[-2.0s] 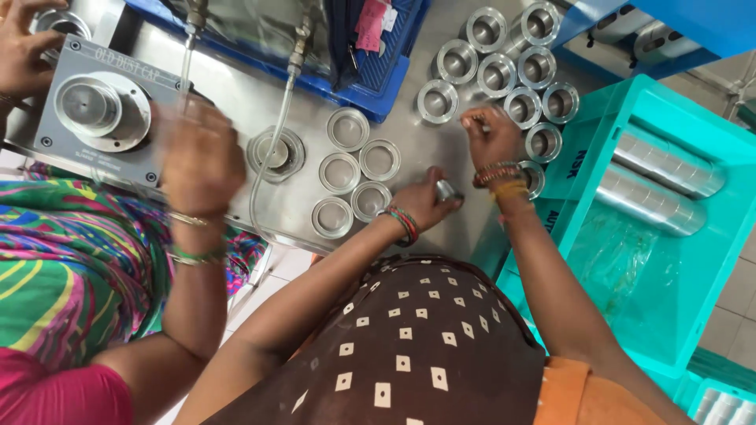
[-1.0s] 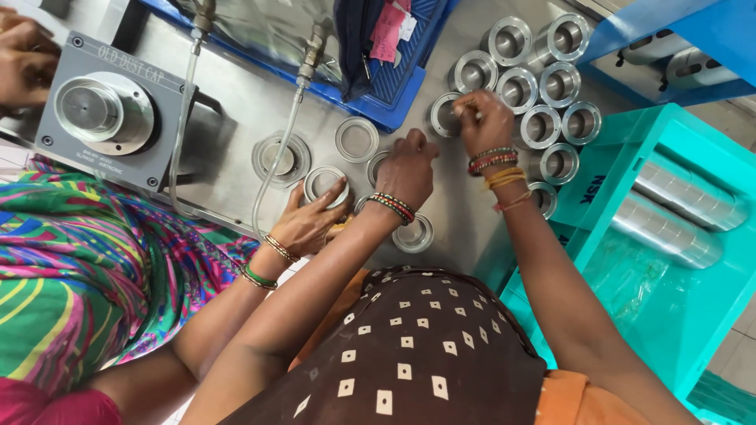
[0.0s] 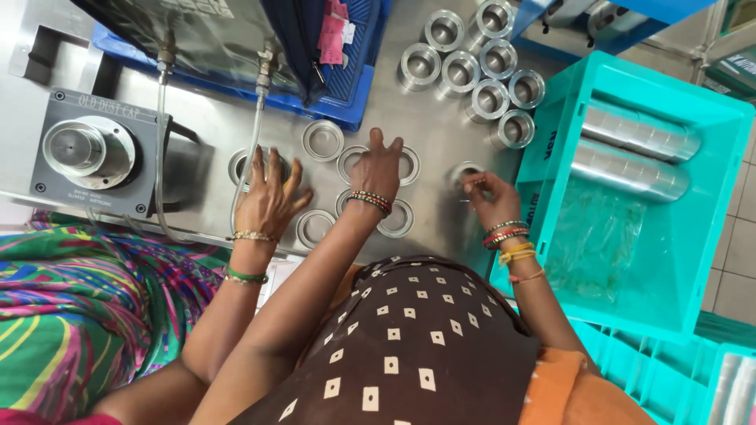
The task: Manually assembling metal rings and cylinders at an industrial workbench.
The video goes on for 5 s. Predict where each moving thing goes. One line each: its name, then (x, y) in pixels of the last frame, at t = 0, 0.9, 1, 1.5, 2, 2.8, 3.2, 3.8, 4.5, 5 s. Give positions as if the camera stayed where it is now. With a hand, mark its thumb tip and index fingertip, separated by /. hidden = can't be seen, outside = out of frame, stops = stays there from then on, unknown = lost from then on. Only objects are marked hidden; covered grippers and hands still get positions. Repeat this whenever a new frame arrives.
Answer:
steel cylindrical cup: (402, 165) (395, 171) (388, 167) stops
steel cylindrical cup: (468, 179) (447, 188) (447, 188) (447, 188) (449, 189) (419, 192) hidden hidden (415, 197) (415, 197)
steel cylindrical cup: (516, 129) (516, 129) (516, 129) (516, 129) (516, 129) (474, 151) (473, 153) (477, 151) (435, 132) (411, 131)
left hand: (391, 162)/(399, 143) (392, 172)/(405, 155) (403, 178)/(416, 164) (419, 196)/(432, 188) (441, 208)/(447, 196) (411, 185)/(420, 160) (423, 177)/(435, 158) (454, 171)/(467, 158) (435, 125)/(429, 112) (398, 120)/(405, 104)
right hand: (467, 187)/(468, 184) (473, 184)/(472, 180) (471, 184)/(469, 181) (460, 202)/(455, 199) (488, 155)/(489, 154) (474, 157)/(470, 155) (486, 138)/(487, 138) (500, 162)/(500, 160) (492, 109)/(493, 106) (490, 80)/(489, 78)

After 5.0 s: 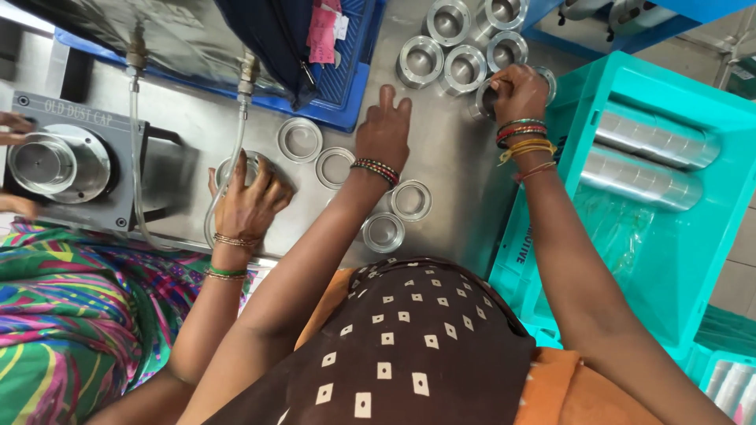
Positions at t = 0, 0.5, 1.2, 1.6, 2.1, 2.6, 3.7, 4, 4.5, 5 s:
steel cylindrical cup: (405, 139) (376, 141) stops
steel cylindrical cup: (491, 98) (497, 102) (493, 108) (434, 133) (425, 157) (403, 178) stops
steel cylindrical cup: (541, 86) (541, 86) (536, 89) (486, 138) (457, 174) (463, 173) (463, 176) (462, 173) (462, 172) (461, 182)
left hand: (393, 126)/(401, 109) (472, 136)/(490, 113) (481, 132)/(491, 117) (437, 133)/(427, 111) (418, 146)/(430, 127) (419, 215)/(416, 173) (446, 200)/(456, 190) (451, 194)/(455, 188) (453, 190)/(455, 188) (465, 196)/(458, 189)
right hand: (495, 81)/(494, 79) (525, 100)/(525, 99) (521, 101)/(524, 99) (486, 139)/(486, 138) (455, 172)/(456, 169) (489, 163)/(491, 163) (477, 195)/(476, 192) (480, 193)/(476, 191) (478, 188)/(477, 187) (499, 159)/(497, 159)

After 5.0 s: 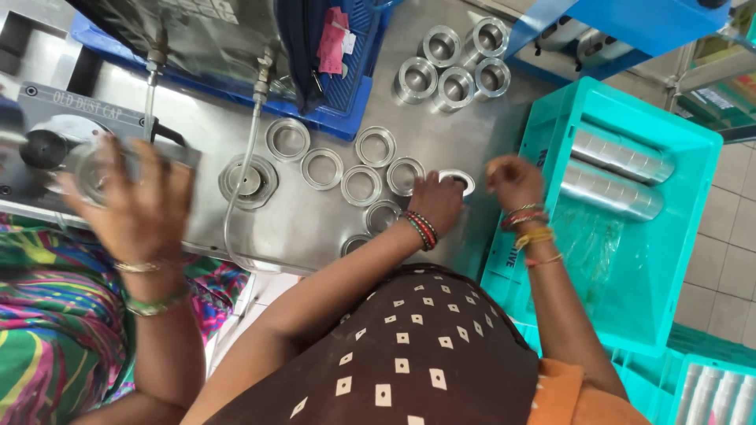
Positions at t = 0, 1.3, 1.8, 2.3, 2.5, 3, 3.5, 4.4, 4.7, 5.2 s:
steel cylindrical cup: (455, 185) (420, 229) stops
steel cylindrical cup: (456, 86) (436, 159) (438, 159) (437, 160) (440, 159) (452, 169) (450, 195) stops
steel cylindrical cup: (493, 77) (493, 77) (493, 77) (493, 77) (493, 77) (493, 77) (461, 118) (459, 120) (465, 117) (460, 123)
left hand: (458, 199)/(452, 193) (428, 213)/(438, 211) (425, 208)/(434, 206) (429, 190)/(437, 185) (429, 180)/(439, 170) (448, 174)/(447, 170) (439, 189)/(447, 179) (438, 159)/(446, 150) (451, 140)/(461, 128) (456, 139)/(461, 130)
right hand: (489, 165)/(488, 165) (436, 159)/(428, 156) (451, 144)/(449, 143) (458, 154)/(456, 153) (457, 169)/(454, 168) (478, 126)/(478, 124) (458, 119)/(456, 119) (474, 101)/(474, 100) (482, 117)/(482, 115) (484, 123)/(483, 122)

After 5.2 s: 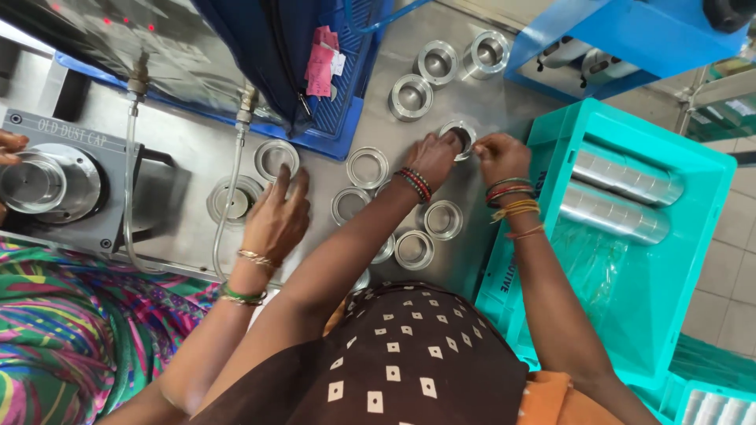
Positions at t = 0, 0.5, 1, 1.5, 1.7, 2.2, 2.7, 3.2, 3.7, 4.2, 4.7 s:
steel cylindrical cup: (457, 141) (428, 165) (432, 192) (432, 192) (432, 192) (432, 192) (432, 192) (432, 192) (432, 192) (432, 192) hidden
steel cylindrical cup: (411, 96) (411, 96) (408, 95) (404, 94) (407, 94) (409, 98) (408, 146) (405, 149) (406, 151) (400, 149) (400, 149)
steel cylindrical cup: (437, 63) (437, 63) (437, 63) (437, 63) (437, 63) (438, 60) (448, 140) (445, 141) (447, 140) (450, 140) (457, 141)
left hand: (452, 157)/(458, 148) (433, 154)/(427, 142) (410, 154)/(413, 150) (393, 142)/(398, 139) (398, 137)/(403, 131) (410, 128)/(413, 112) (401, 139)/(404, 122) (399, 150)/(405, 130) (416, 151)/(422, 138) (431, 153)/(441, 144) (459, 157)/(458, 150)
right hand: (482, 142)/(481, 141) (433, 101)/(430, 97) (430, 105)/(423, 101) (406, 96)/(401, 92) (417, 80)/(411, 77) (436, 72)/(432, 71) (460, 122)/(460, 123) (454, 129)/(453, 129) (454, 158)/(449, 154) (475, 136)/(474, 135) (490, 117)/(486, 116)

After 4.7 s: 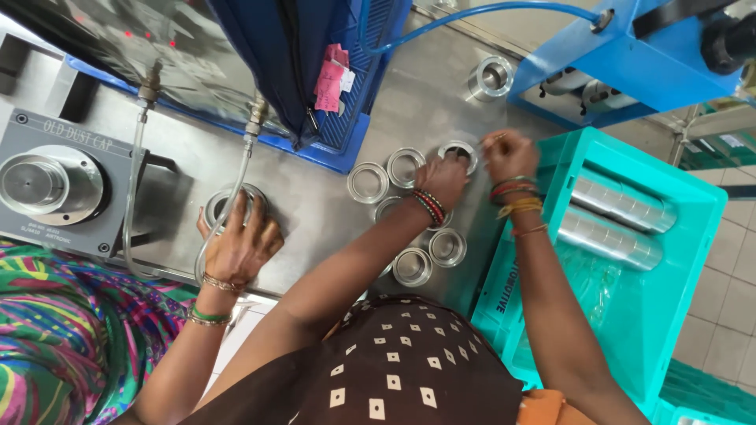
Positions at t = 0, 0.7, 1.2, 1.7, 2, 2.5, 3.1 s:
steel cylindrical cup: (457, 158) (462, 189) stops
steel cylindrical cup: (494, 77) (462, 126) (461, 127) (465, 126) (463, 128) (461, 132) (444, 152)
left hand: (459, 175)/(458, 168) (438, 175)/(442, 173) (437, 165)/(441, 161) (448, 143)/(459, 130) (451, 152)/(463, 136) (453, 152)/(463, 144) (448, 143)/(453, 128)
right hand: (491, 137)/(487, 136) (463, 130)/(460, 130) (471, 110)/(469, 111) (487, 116)/(483, 115) (486, 136)/(484, 135) (486, 138)/(485, 140) (478, 187)/(478, 185)

